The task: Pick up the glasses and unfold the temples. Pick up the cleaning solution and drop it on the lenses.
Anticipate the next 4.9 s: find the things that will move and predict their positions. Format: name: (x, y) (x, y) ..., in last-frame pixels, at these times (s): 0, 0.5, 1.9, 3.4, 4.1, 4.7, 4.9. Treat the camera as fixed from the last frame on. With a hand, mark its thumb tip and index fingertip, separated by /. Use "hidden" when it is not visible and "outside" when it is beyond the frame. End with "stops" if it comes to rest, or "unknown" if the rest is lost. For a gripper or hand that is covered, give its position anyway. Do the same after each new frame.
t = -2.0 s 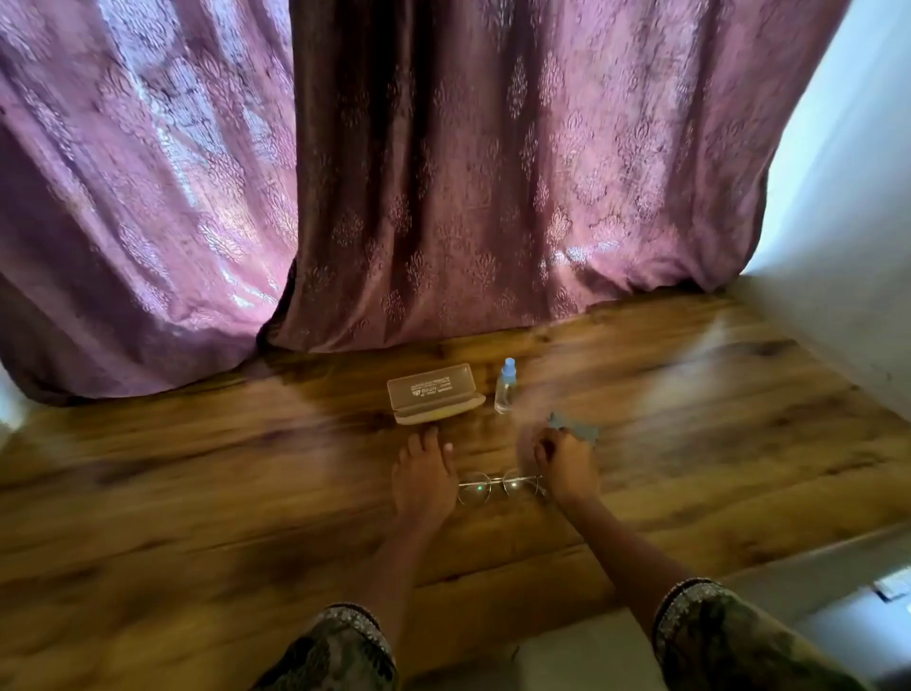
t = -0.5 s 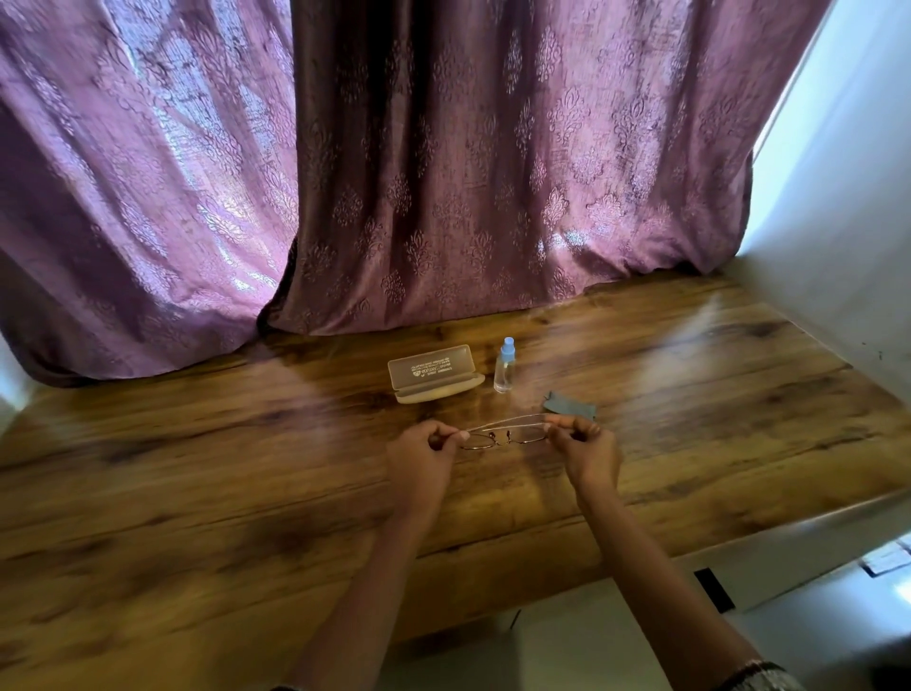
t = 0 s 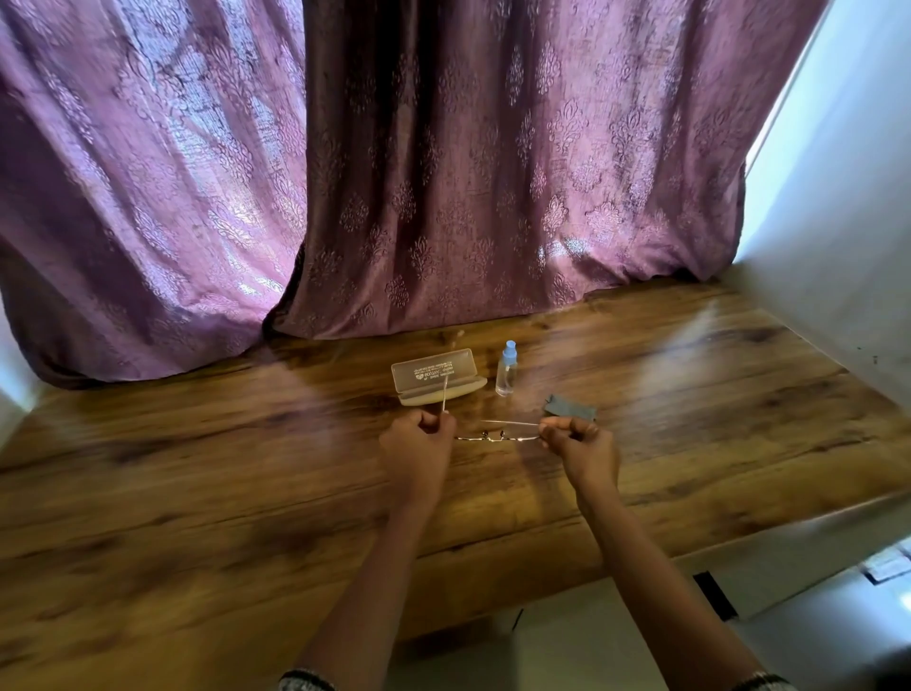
metal-framed glasses: (495, 435) (494, 437) (498, 432) (444, 358) (459, 366) (478, 379) (494, 378)
small clear spray bottle with blue top: (507, 369) (507, 369) (507, 369) (513, 375) (530, 399) (494, 406) (493, 415)
left hand: (445, 411)/(445, 423) (447, 411)/(447, 423) (454, 433)/(457, 448) (392, 371)/(408, 384) (406, 374)/(419, 389) (428, 381)/(443, 393) (428, 381)/(442, 393)
right hand: (540, 430)/(543, 425) (538, 427)/(535, 425) (525, 397)/(527, 412) (515, 376)/(515, 367) (536, 395)/(524, 386) (473, 413)/(479, 348) (479, 416)/(474, 364)

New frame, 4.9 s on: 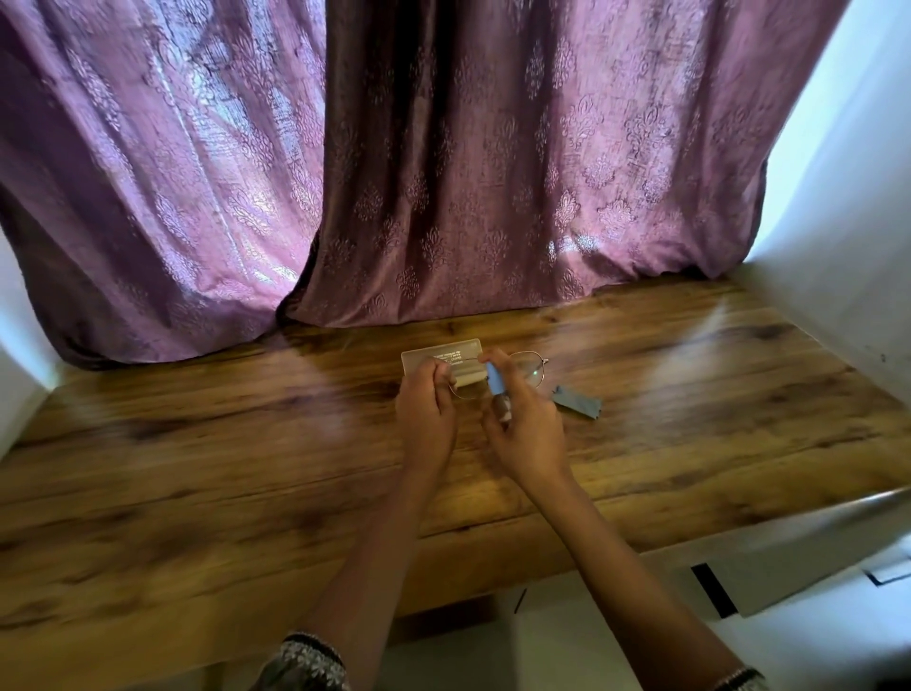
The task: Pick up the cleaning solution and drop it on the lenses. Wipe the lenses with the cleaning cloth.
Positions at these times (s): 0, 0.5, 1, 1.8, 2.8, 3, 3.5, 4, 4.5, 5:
metal-framed glasses: (503, 363) (502, 365) (486, 363) (486, 364) (481, 341) (476, 333) stops
small clear spray bottle with blue top: (501, 399) (491, 398) (538, 370) (535, 381) (562, 374) (551, 372) (531, 372) stops
left hand: (438, 364)/(451, 377) (437, 367)/(454, 384) (422, 365)/(436, 371) (427, 364)/(444, 379) (420, 347)/(437, 360) (420, 342)/(437, 355) (420, 338)/(436, 350) (423, 334)/(439, 348) (426, 332)/(442, 346) (420, 341)/(436, 353)
right hand: (486, 400)/(483, 348) (485, 405)/(477, 349) (521, 378)/(536, 322) (526, 386)/(529, 334) (555, 379)/(560, 367) (542, 383)/(549, 361) (529, 386)/(534, 365) (556, 399)/(558, 372) (565, 404)/(569, 391) (570, 408)/(580, 409)

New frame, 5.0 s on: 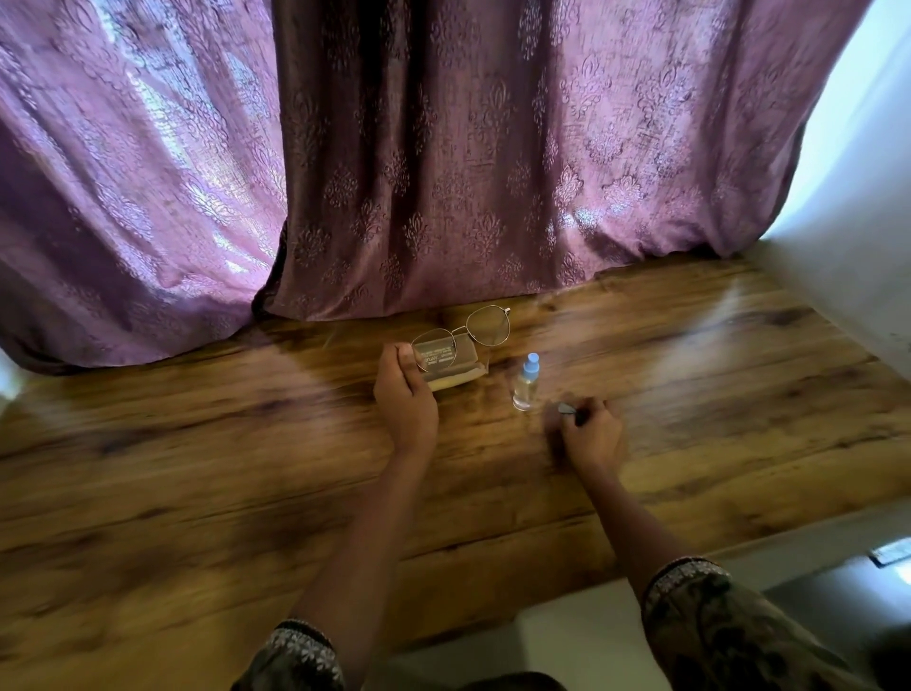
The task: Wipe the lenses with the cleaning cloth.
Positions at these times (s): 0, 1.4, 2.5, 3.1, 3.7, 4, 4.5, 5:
metal-framed glasses: (461, 332) (493, 384) (495, 380) (489, 373) stops
gray cleaning cloth: (572, 412) (470, 414) (443, 404) (459, 410) (476, 391) (453, 418) (463, 414) (470, 412)
left hand: (400, 349)/(419, 362) (418, 392)/(438, 408) (423, 376)/(443, 396) (415, 374)/(435, 389) stops
right hand: (570, 411)/(580, 412) (452, 404)/(459, 391) (443, 427)/(442, 392) (467, 432)/(456, 400) (481, 405)/(471, 373) (466, 438)/(454, 409) (469, 437)/(461, 406) (480, 433)/(470, 398)

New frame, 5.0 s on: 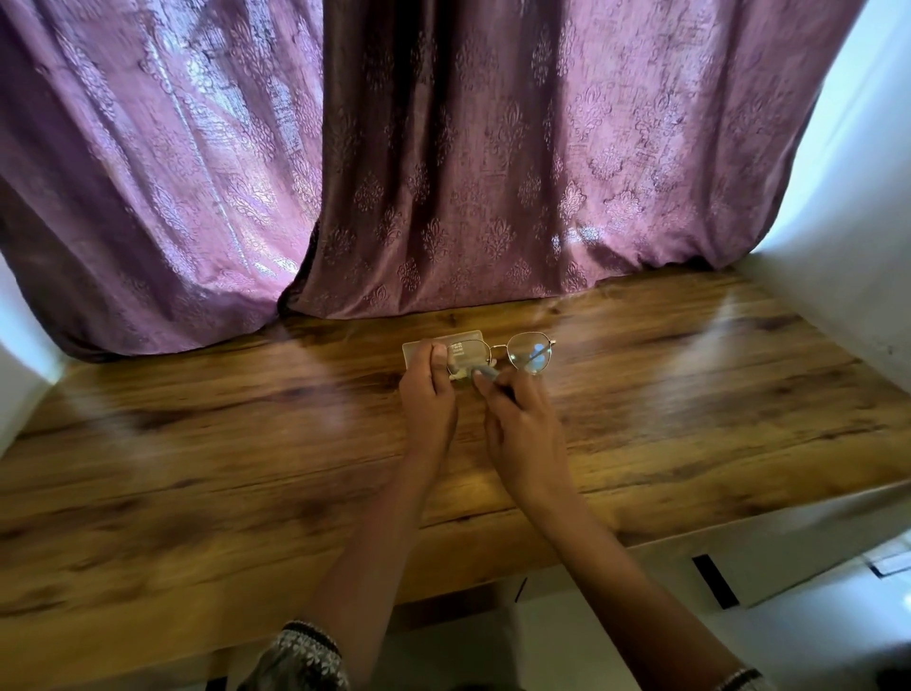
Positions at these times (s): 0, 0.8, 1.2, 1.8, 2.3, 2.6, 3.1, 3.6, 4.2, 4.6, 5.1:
gray cleaning cloth: (487, 373) (476, 351) (494, 352) (489, 349) (477, 355) (491, 368) (544, 337) (528, 368) (552, 370) (514, 351) (517, 364)
right hand: (493, 400)/(484, 369) (476, 382)/(472, 357) (493, 377)/(489, 349) (486, 376)/(482, 350) (476, 376)/(473, 355) (492, 396)/(486, 367) (553, 354)/(545, 325) (537, 388)/(521, 360) (562, 382)/(551, 352) (517, 372)/(506, 348) (513, 392)/(506, 359)

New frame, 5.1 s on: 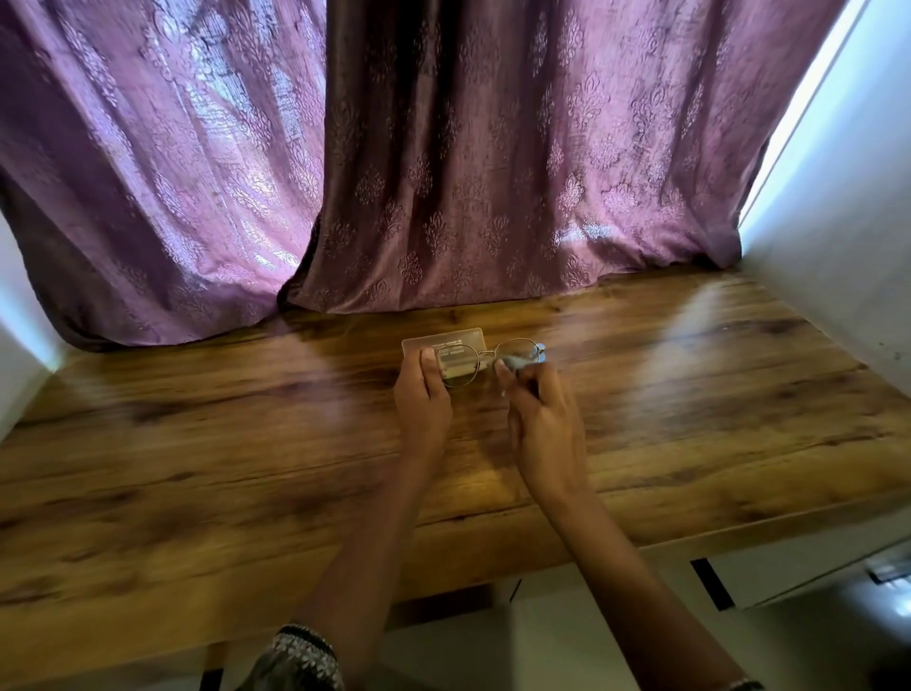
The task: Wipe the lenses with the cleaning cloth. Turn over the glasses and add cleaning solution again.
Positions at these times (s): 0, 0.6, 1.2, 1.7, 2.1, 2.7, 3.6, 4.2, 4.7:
metal-framed glasses: (490, 353) (482, 359) (473, 353) (471, 353) (473, 358) (471, 361) (476, 358) (469, 354) (448, 358)
gray cleaning cloth: (515, 365) (512, 381) (506, 378) (496, 389) (481, 376) (494, 386) (580, 404) (598, 413) (598, 413)
left hand: (427, 351)/(442, 367) (419, 354)/(435, 373) (409, 348)/(425, 367) (409, 348)/(426, 369) (410, 350)/(424, 371) (412, 352)/(426, 372) (412, 352)/(431, 368) (406, 345)/(428, 365) (393, 352)/(413, 373)
right hand: (511, 393)/(504, 359) (519, 409)/(507, 374) (521, 391)/(512, 362) (518, 403)/(512, 364) (500, 397)/(492, 358) (515, 403)/(506, 367) (589, 413)/(586, 402) (570, 399)/(567, 382) (572, 375)/(555, 390)

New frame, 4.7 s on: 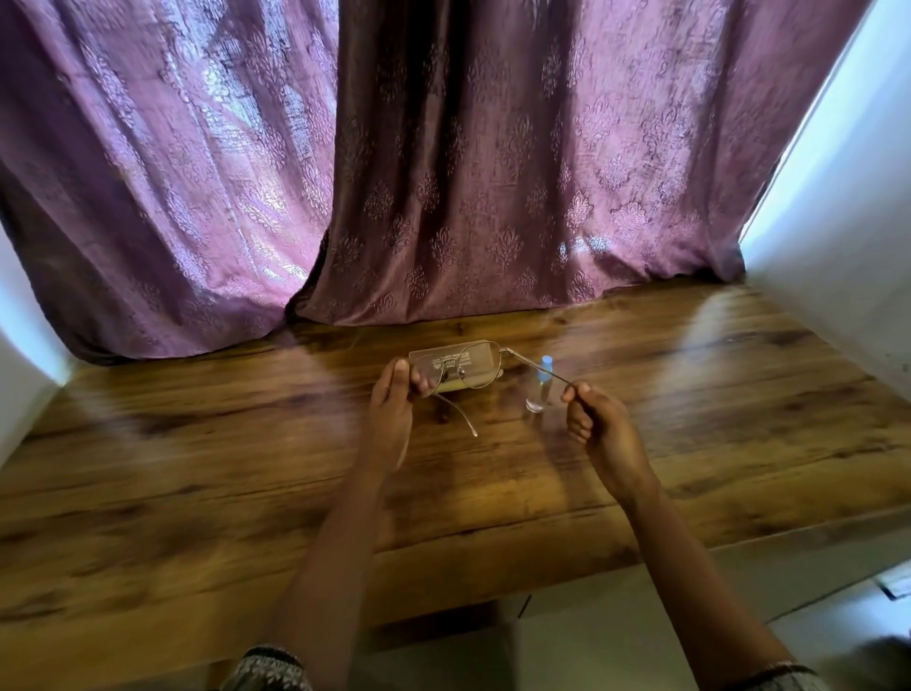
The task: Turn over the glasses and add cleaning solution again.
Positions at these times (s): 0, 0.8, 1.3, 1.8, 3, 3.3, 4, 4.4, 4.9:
metal-framed glasses: (458, 370) (490, 374) (487, 378) (465, 355) (497, 349) (529, 351) (529, 352) (529, 356) (528, 359)
small clear spray bottle with blue top: (541, 385) (541, 385) (541, 385) (541, 385) (547, 393) (548, 382) (541, 384) (542, 395) (584, 383)
left hand: (403, 365)/(423, 386) (481, 378)/(480, 352) (465, 378)/(465, 364) (432, 367)/(438, 357) (459, 366)/(458, 366) (492, 367)/(486, 369) (491, 367)/(487, 369) (489, 372)/(488, 373) (489, 374)/(484, 377)
right hand: (582, 388)/(565, 403) (565, 385)/(558, 408) (555, 390)/(542, 414) (608, 371)/(597, 383) (524, 413)/(532, 370) (517, 402)/(513, 350) (514, 397)/(514, 343) (517, 405)/(516, 355) (562, 388)/(562, 341)

